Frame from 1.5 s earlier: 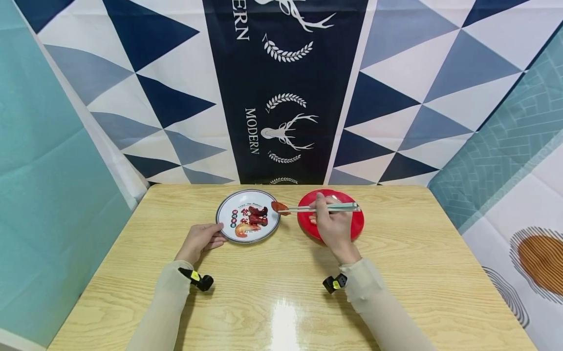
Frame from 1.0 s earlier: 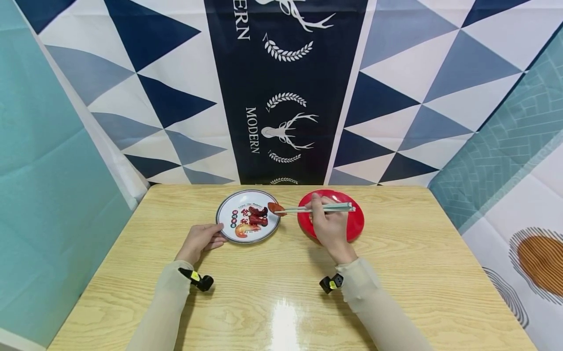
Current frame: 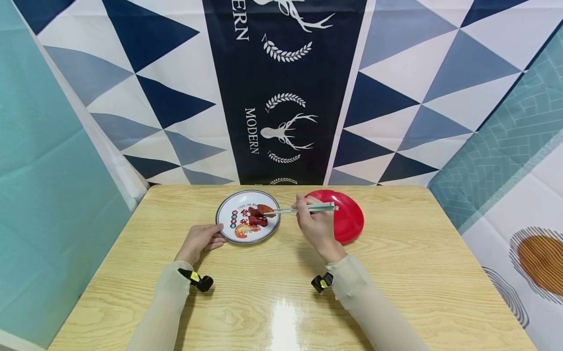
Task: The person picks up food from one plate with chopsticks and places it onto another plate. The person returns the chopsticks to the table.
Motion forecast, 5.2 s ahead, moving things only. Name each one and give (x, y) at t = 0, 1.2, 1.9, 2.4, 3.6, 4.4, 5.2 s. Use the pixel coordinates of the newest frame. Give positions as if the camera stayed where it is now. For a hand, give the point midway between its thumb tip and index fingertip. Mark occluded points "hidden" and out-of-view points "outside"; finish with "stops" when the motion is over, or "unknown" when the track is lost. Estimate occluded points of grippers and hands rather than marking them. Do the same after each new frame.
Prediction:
pale green chopsticks: (302, 210) (289, 212) (284, 214) (278, 216) (267, 223) stops
orange-brown chicken wing: (267, 211) (257, 214) (254, 216) (250, 218) (244, 220) (240, 219) (238, 219)
right hand: (304, 203) (292, 205) (285, 208) (280, 210) (265, 222) stops

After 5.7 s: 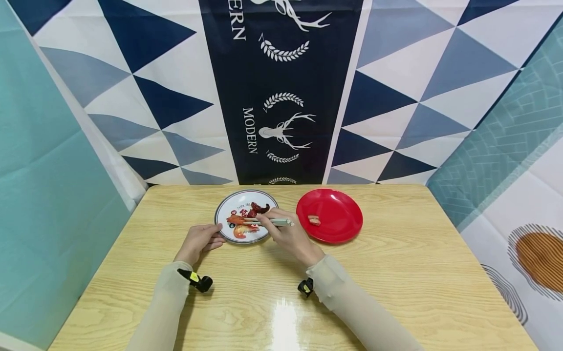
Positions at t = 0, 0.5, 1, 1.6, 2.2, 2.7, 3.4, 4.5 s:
pale green chopsticks: (267, 222) (278, 224) (298, 228) (318, 230) (339, 234) (361, 240) (370, 251) (370, 247)
right hand: (267, 222) (277, 223) (297, 227) (318, 228) (339, 232) (363, 239) (371, 247) (370, 245)

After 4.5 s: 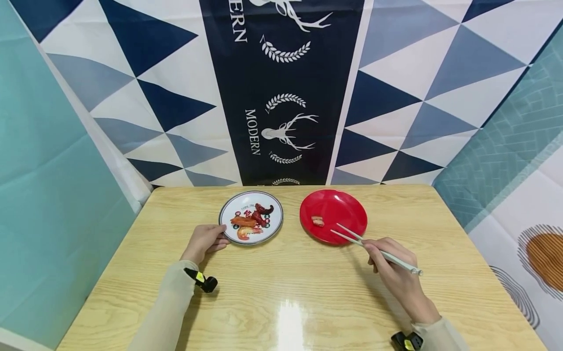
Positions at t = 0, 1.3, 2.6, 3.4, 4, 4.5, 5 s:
pale green chopsticks: (374, 249) (367, 242) (353, 237) (347, 235) (345, 232) (339, 228) (339, 229)
right hand: (375, 246) (364, 242) (350, 237) (345, 235) (345, 232) (339, 230) (338, 230)

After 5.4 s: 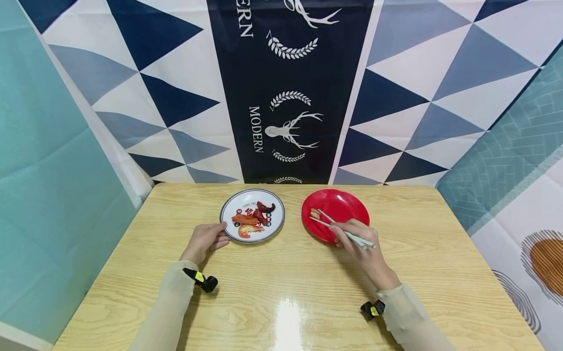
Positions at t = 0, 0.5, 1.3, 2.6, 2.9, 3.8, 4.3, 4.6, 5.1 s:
pale green chopsticks: (342, 230) (343, 231) (344, 231) (352, 228) (359, 229) (362, 231) (358, 231) stops
right hand: (340, 232) (340, 233) (343, 231) (353, 229) (361, 225) (364, 230) (360, 232) stops

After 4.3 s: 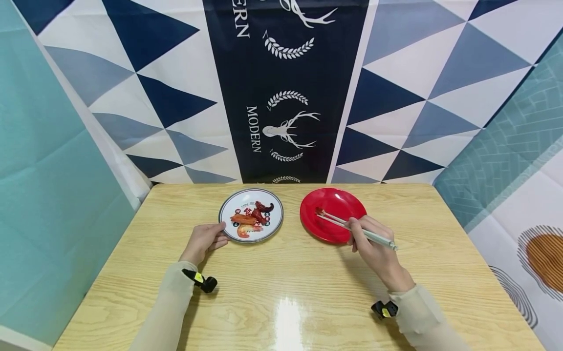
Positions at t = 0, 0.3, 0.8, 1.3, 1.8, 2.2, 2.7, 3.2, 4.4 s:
pale green chopsticks: (356, 229) (355, 230) (354, 229) (351, 230) (348, 228) (341, 227) (337, 227) (332, 227) (329, 227)
small piece of pork belly: (320, 212) (318, 211) (316, 211) (312, 212) (310, 210) (305, 210) (299, 209) (295, 209) (292, 209)
right hand: (358, 230) (358, 231) (356, 230) (352, 230) (348, 228) (343, 228) (338, 228) (332, 228) (329, 227)

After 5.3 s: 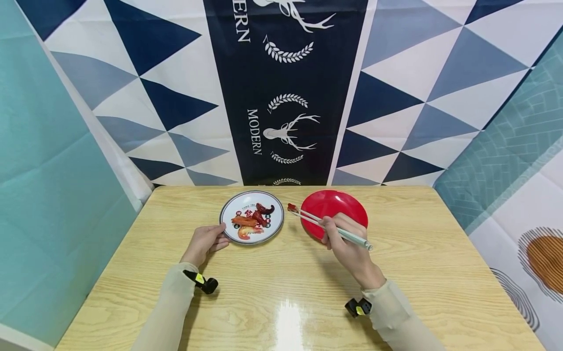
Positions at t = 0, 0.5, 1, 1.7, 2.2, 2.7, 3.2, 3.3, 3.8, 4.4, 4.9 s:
pale green chopsticks: (330, 228) (327, 226) (321, 225) (317, 224) (315, 225) (313, 225) (310, 226) (309, 225) (307, 226) (304, 228) (301, 228)
small piece of pork belly: (292, 209) (290, 208) (285, 206) (282, 207) (280, 209) (277, 210) (276, 212) (276, 213) (274, 216) (272, 217) (270, 218)
right hand: (329, 225) (327, 223) (322, 222) (316, 221) (314, 222) (312, 222) (310, 222) (309, 222) (307, 222) (304, 223) (302, 224)

